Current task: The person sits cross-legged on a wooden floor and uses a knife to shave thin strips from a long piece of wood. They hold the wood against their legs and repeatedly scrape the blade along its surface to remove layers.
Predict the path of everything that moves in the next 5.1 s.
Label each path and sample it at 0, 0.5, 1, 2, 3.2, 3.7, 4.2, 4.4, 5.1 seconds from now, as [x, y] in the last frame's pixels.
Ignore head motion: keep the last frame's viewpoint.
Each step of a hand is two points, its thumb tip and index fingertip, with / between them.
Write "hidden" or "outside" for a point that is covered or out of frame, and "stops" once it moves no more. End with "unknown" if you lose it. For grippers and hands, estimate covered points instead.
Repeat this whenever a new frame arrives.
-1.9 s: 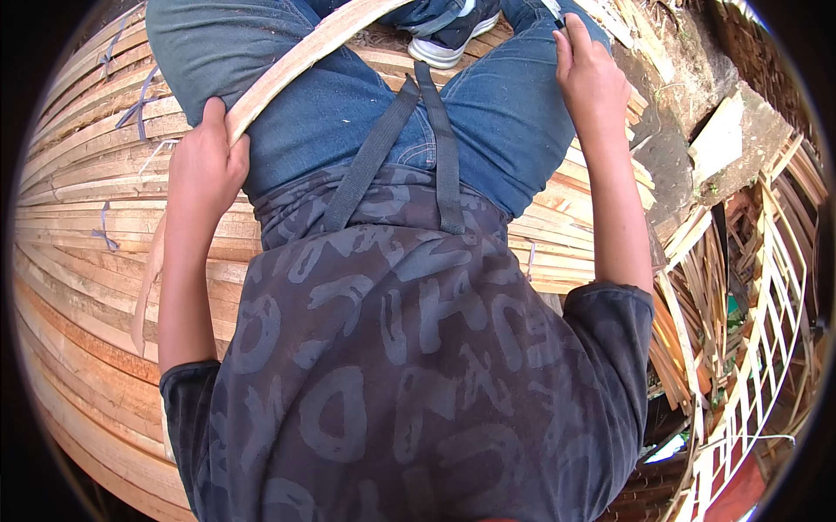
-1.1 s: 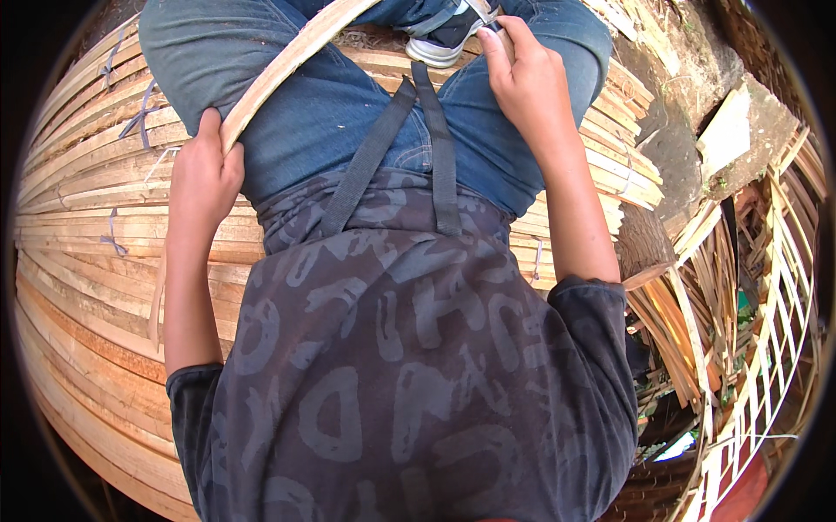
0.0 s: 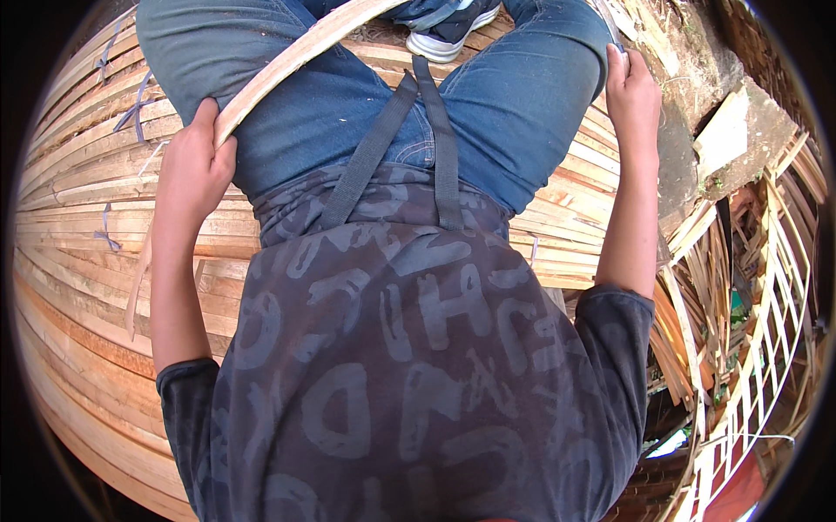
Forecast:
long wooden strip: [259, 89] [249, 80] [243, 83] [243, 84] [243, 82] [242, 76] [250, 100] [250, 110] [250, 108]
curved knife with wooden handle: [617, 43] [531, 29] [512, 11] [555, 5] [579, 22] [455, 24] [465, 12] [463, 6] hidden
left hand: [224, 134]/[213, 126] [211, 137]/[212, 111] [211, 133]/[211, 127] [210, 134]/[211, 127] [212, 126]/[211, 124] [217, 123]/[215, 132] [232, 141]/[222, 175] [238, 147]/[228, 182] [247, 132]/[230, 170]
right hand: [608, 46]/[617, 57] [520, 35]/[526, 58] [499, 15]/[519, 23] [544, 5]/[559, 28] [574, 24]/[587, 46] [449, 24]/[472, 51] [448, 6]/[478, 33] outside/[472, 19] outside

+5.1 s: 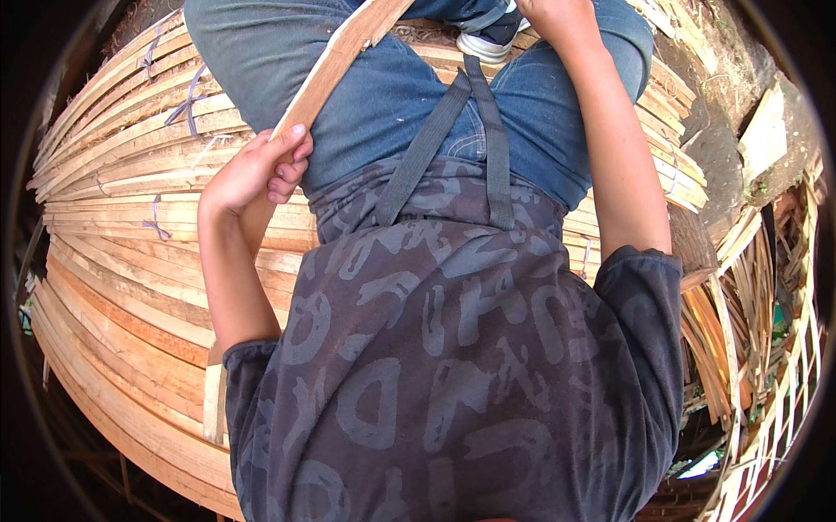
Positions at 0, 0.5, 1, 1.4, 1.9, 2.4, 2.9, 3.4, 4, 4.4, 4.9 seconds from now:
curved knife with wooden handle: hidden hidden [508, 7] [519, 2] [533, 12] [533, 7] [532, 2] [674, 11] [547, 9] [568, 8] [614, 8]
left hand: [306, 123]/[290, 159] [302, 121]/[290, 157] [301, 113]/[292, 151] [306, 112]/[294, 150] [299, 112]/[291, 151] [305, 108]/[297, 147] [302, 107]/[294, 149] [302, 107]/[293, 151] [317, 119]/[305, 157] [324, 119]/[310, 157] [325, 118]/[307, 157]
right hand: outside outside/[563, 6] [490, 2]/[522, 15] outside/[543, 6] outside/[540, 17] outside/[577, 1] [520, 3]/outside [666, 18]/[674, 16] [549, 17]/[554, 6] [564, 17]/[577, 6] [608, 14]/[624, 9]

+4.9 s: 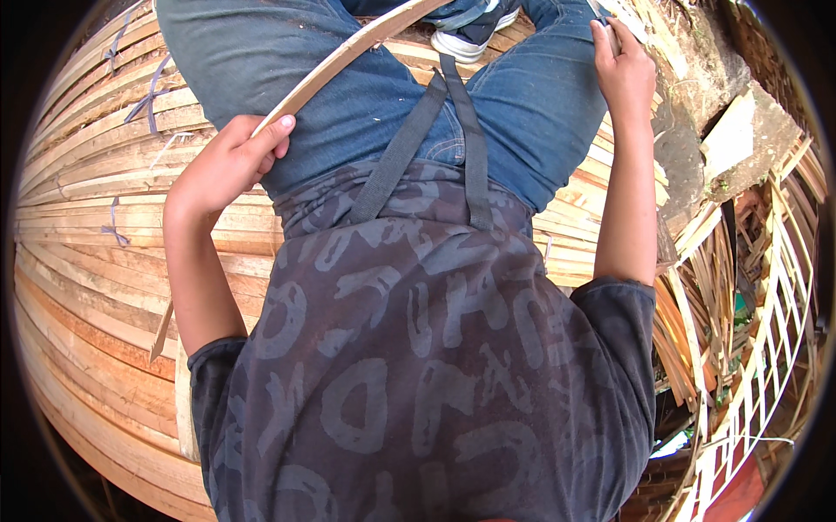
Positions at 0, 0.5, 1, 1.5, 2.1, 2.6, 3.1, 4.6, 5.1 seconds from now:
long wooden strip: [295, 99] [297, 101] [301, 100] [306, 101] [320, 103] [312, 101] [316, 102] [311, 100] [308, 100]
curved knife with wooden handle: [601, 18] [573, 14] [583, 12] [627, 36] [494, 50] [527, 45] [573, 45] [564, 36] [578, 22]
left hand: [294, 117]/[274, 158] [293, 120]/[270, 162] [300, 117]/[273, 159] [303, 119]/[274, 160] [309, 127]/[277, 154] [309, 124]/[279, 152] [310, 125]/[277, 152] [307, 120]/[274, 153] [310, 115]/[277, 151]
right hand: [594, 24]/[610, 20] [562, 23]/[577, 19] [574, 15]/[591, 14] [608, 35]/[622, 35] [493, 70]/[512, 58] [520, 57]/[537, 54] [565, 50]/[577, 53] [549, 38]/[565, 40] [573, 22]/[584, 32]

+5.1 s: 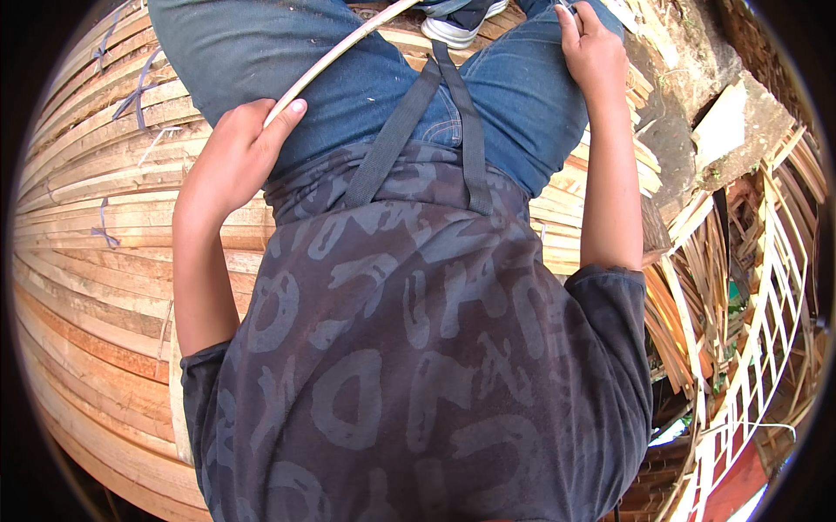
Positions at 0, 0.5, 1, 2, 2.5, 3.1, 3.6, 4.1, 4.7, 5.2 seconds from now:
long wooden strip: [299, 86] [297, 88] [298, 102] [255, 75] [260, 68] [278, 60] [285, 58] [280, 59] [279, 60] [274, 63]
curved knife with wooden handle: [568, 8] [592, 14] [526, 43] outside outside outside [547, 2] [603, 1] [565, 8] [661, 31]
left hand: [301, 101]/[267, 139] [297, 101]/[269, 139] [301, 132]/[259, 136] [249, 109]/[217, 118] [256, 97]/[218, 110] [250, 102]/[225, 109] [252, 98]/[226, 103] stops
right hand: [563, 7]/[574, 17] [583, 10]/[594, 18] [511, 50]/[528, 51] outside outside outside/[548, 7] [534, 12]/[563, 10] [594, 15]/[611, 11] [565, 31]/[566, 5] [655, 48]/[660, 29]

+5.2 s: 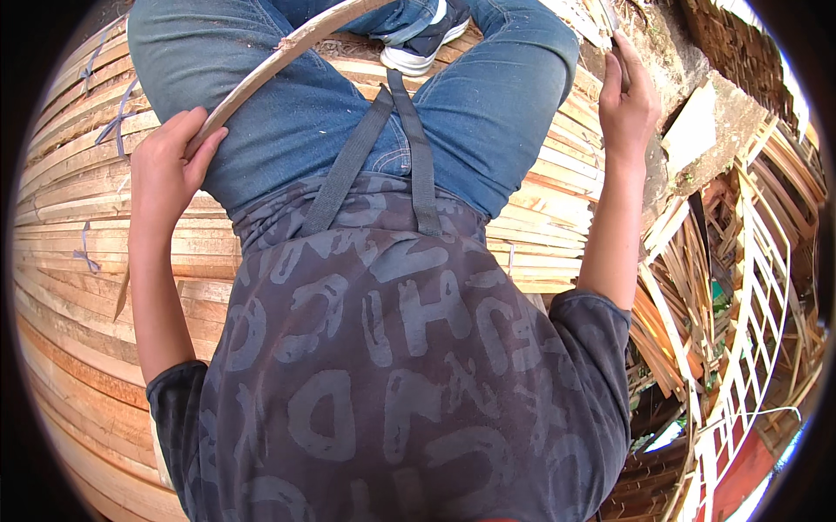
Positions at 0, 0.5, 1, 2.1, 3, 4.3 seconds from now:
curved knife with wooden handle: [614, 37] [605, 30] [529, 33] [534, 17] [553, 27] [639, 75]
right hand: [608, 55]/[613, 34] [595, 47]/[596, 26] [533, 44]/[529, 19] [533, 44]/[529, 24] [553, 48]/[550, 29] [638, 91]/[642, 80]

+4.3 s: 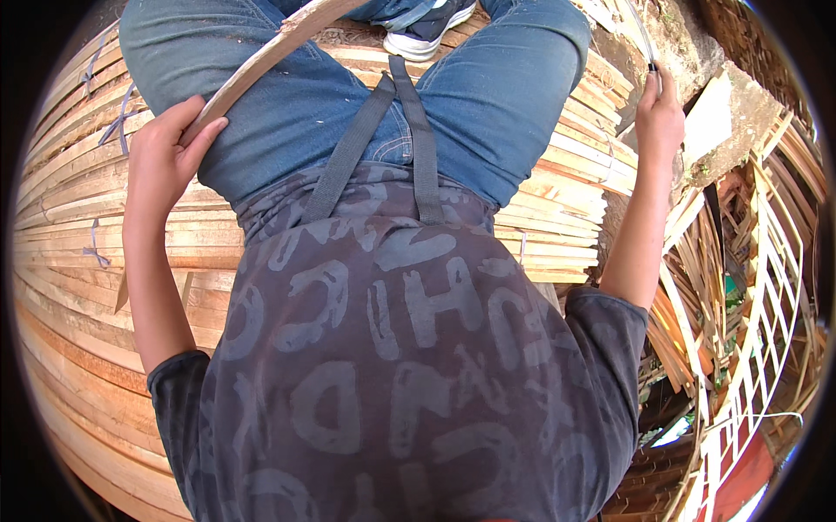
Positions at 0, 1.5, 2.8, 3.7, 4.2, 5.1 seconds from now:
long wooden strip: [234, 89] [234, 116] stops
curved knife with wooden handle: [653, 61] [462, 12] [443, 9] [503, 8] [437, 23] [677, 64]
left hand: [217, 121]/[192, 125] [225, 154]/[206, 162] [230, 149]/[215, 160] [235, 145]/[215, 160] [236, 142]/[215, 161] [237, 137]/[217, 159]
right hand: [651, 78]/[655, 67] [453, 25]/[481, 23] [430, 21]/[458, 12] [488, 16]/[510, 27] [421, 37]/[464, 45] [668, 68]/[663, 88]

